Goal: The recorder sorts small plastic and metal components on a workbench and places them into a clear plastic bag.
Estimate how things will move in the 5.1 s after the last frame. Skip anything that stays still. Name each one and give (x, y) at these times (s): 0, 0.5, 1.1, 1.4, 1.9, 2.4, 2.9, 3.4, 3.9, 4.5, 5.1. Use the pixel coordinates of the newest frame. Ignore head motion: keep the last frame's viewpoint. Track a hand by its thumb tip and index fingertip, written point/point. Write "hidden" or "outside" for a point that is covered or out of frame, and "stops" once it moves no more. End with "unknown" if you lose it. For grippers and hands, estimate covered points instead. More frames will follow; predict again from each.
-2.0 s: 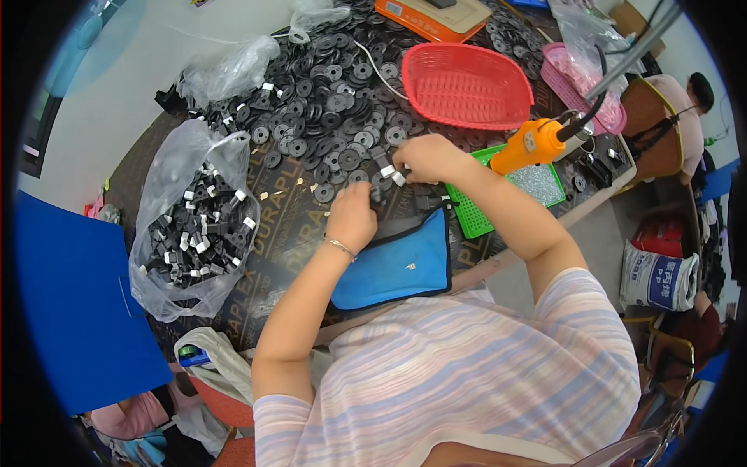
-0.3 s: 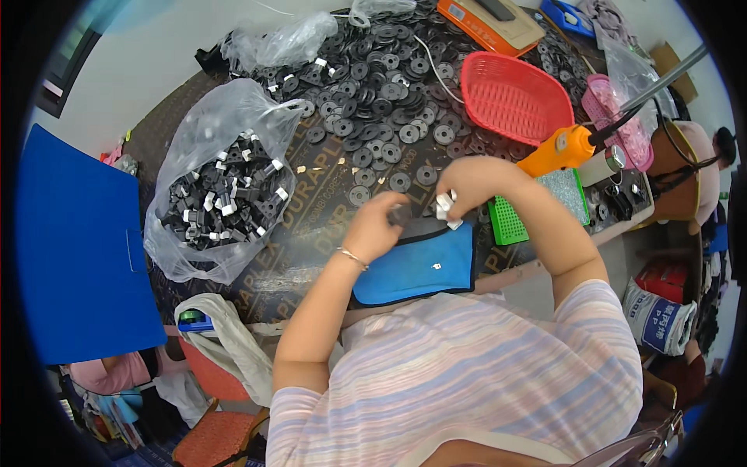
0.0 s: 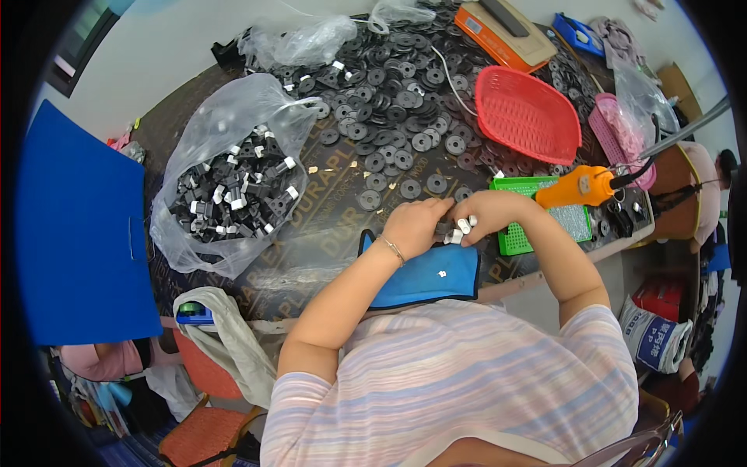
large clear plastic bag of parts: (231, 181) (231, 181) (231, 181) (231, 181) (231, 181) (231, 181) (231, 181) (228, 175) (166, 161) (176, 188) (200, 190)
small bunch of black and white parts: (462, 229) (383, 212) hidden hidden hidden hidden hidden hidden hidden hidden hidden
black and white plastic part: (441, 229) (247, 160) hidden hidden hidden hidden hidden hidden hidden hidden hidden
black and white plastic part: hidden hidden (297, 175) (313, 181) (313, 181) (313, 181) (327, 196) hidden hidden hidden hidden
left hand: (434, 232)/(449, 204) (261, 172)/(237, 152) (288, 187)/(276, 167) (419, 220)/(416, 198) (341, 234)/(334, 216) (269, 276)/(264, 282) (237, 272)/(219, 276) (191, 243)/(211, 253) (36, 212)/(46, 218) (126, 183)/(134, 186) (176, 193)/(160, 182)
right hand: (467, 247)/(465, 231) (384, 229)/(372, 217) (311, 176)/(305, 164) (465, 189)/(471, 173) (480, 165)/(481, 159) (417, 161)/(410, 141) (338, 205)/(328, 195) (325, 138)/(307, 118) (163, 72)/(170, 67) (216, 80)/(209, 59) (238, 107)/(242, 90)

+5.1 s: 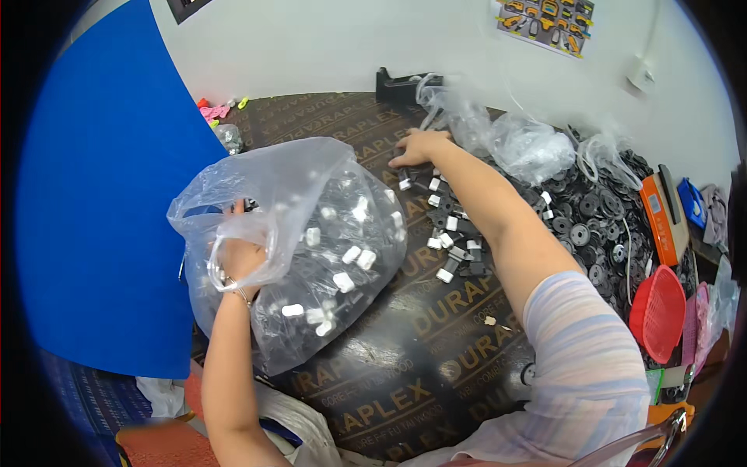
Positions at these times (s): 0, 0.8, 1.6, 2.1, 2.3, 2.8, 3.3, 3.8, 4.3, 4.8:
large clear plastic bag of parts: (303, 245) (297, 244) (287, 251) (289, 245) (290, 242) (283, 247) (283, 240) (274, 245) (337, 302) (394, 412)
small clear plastic bag: (531, 149) (531, 149) (531, 149) (531, 149) (526, 153) (391, 129) (463, 187) stops
crumpled clear plastic bag: (458, 111) (460, 108) (461, 104) (461, 104) (461, 104) (435, 64) (491, 121) stops
handful of black and white parts: hidden hidden hidden hidden hidden hidden hidden hidden (508, 216) (581, 238)
left hand: (275, 239)/(255, 210) (267, 237)/(254, 218) (263, 240)/(252, 218) (262, 235)/(251, 216) (262, 234)/(250, 210) (253, 236)/(241, 212) (250, 235)/(244, 212) (241, 225)/(239, 218) outside unknown
right hand: (392, 170)/(398, 148) (470, 154)/(472, 134) (451, 168)/(450, 152) (523, 300)/(486, 274) (533, 175)/(521, 151) (472, 132)/(460, 103) (523, 230)/(522, 204) (540, 323)/(517, 295) (508, 246)/(500, 230) (583, 228)/(555, 218)

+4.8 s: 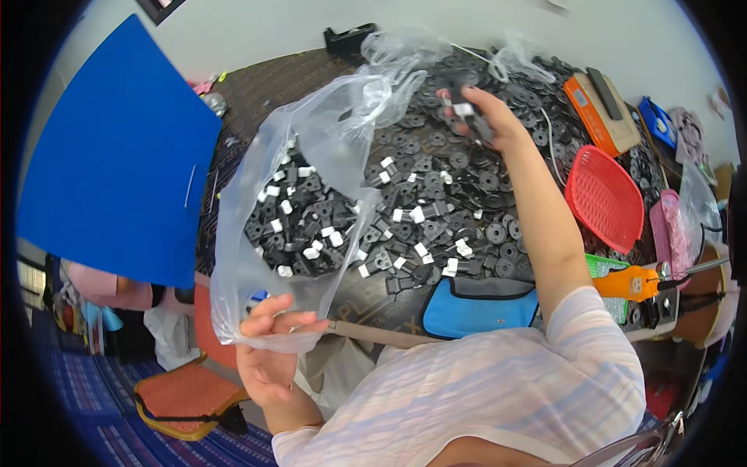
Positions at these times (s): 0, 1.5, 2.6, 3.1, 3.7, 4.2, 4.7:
large clear plastic bag of parts: (301, 210) (295, 227) stops
handful of black and white parts: (465, 110) (480, 184) (298, 265) hidden hidden hidden hidden
left hand: (294, 404)/(268, 313) (411, 296)/(388, 259) (400, 281)/(387, 270) (397, 281)/(386, 272) (376, 279)/(356, 267) (390, 296)/(375, 281) (418, 285)/(401, 220)
right hand: (458, 99)/(440, 99) (506, 157)/(464, 162) (255, 270)/(279, 256) (312, 250)/(277, 175) (411, 218)/(402, 180) (413, 231)/(398, 209) (473, 216)/(480, 180)

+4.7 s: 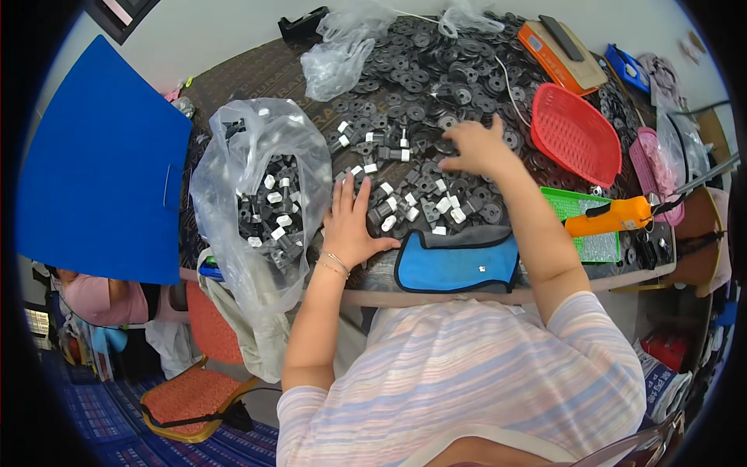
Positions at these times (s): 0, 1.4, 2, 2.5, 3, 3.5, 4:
left hand: (391, 245)/(363, 179) (384, 235)/(366, 212) (373, 230)/(354, 219) (375, 226)/(360, 206) (319, 232)/(312, 210) (237, 177)/(213, 149) (385, 280)/(372, 244)
right hand: (435, 166)/(438, 131) (322, 243)/(300, 224) (377, 200)/(357, 195) (409, 202)/(376, 188) (417, 217)/(398, 195) (259, 229)/(254, 208) (330, 153)/(324, 156)

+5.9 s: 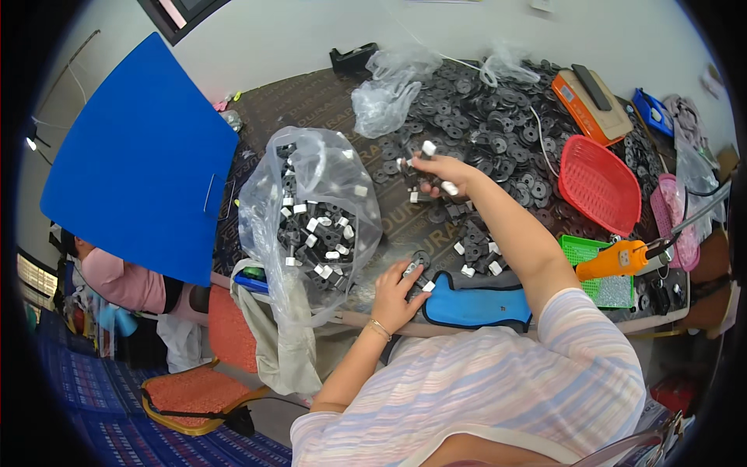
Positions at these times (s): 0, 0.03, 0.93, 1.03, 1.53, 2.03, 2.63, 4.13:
large clear plastic bag of parts: (309, 219) (309, 219) (308, 210) (311, 198) (285, 185) (300, 180) (320, 196) (333, 223)
left hand: (428, 295)/(421, 268) (428, 295)/(420, 269) (315, 274)/(288, 238) (314, 306)/(291, 273) (178, 108)/(190, 136) (201, 80)/(207, 87) (218, 180)/(219, 181) (364, 335)/(327, 333)
right hand: (409, 166)/(403, 165) (417, 159)/(404, 163) (291, 167)/(300, 157) (315, 154)/(322, 134) (323, 79)/(334, 89) (426, 212)/(420, 190) (420, 210)/(412, 177) (378, 203)/(372, 163)

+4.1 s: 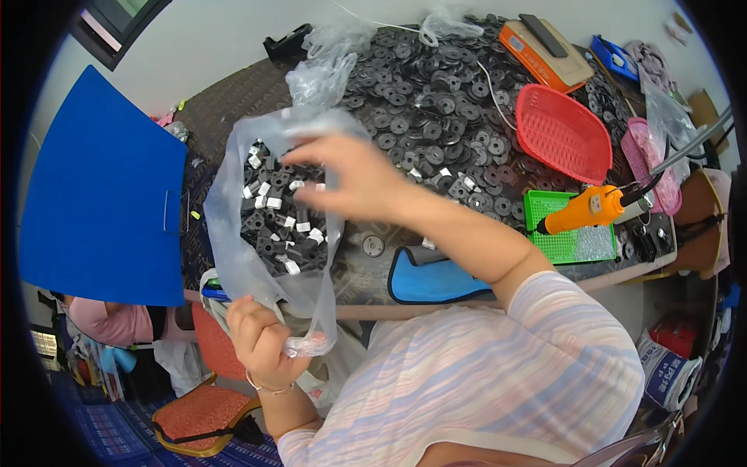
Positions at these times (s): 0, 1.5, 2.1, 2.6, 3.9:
handful of black and white parts: hidden (474, 181) (461, 183) (302, 220) hidden
left hand: (322, 331)/(284, 335) (440, 233)/(419, 182) (430, 225)/(410, 195) (440, 274)/(417, 237) (406, 229)/(419, 212)
right hand: (313, 188)/(299, 146) (489, 162)/(460, 155) (460, 163)/(450, 157) (309, 253)/(287, 211) (465, 171)/(463, 162)

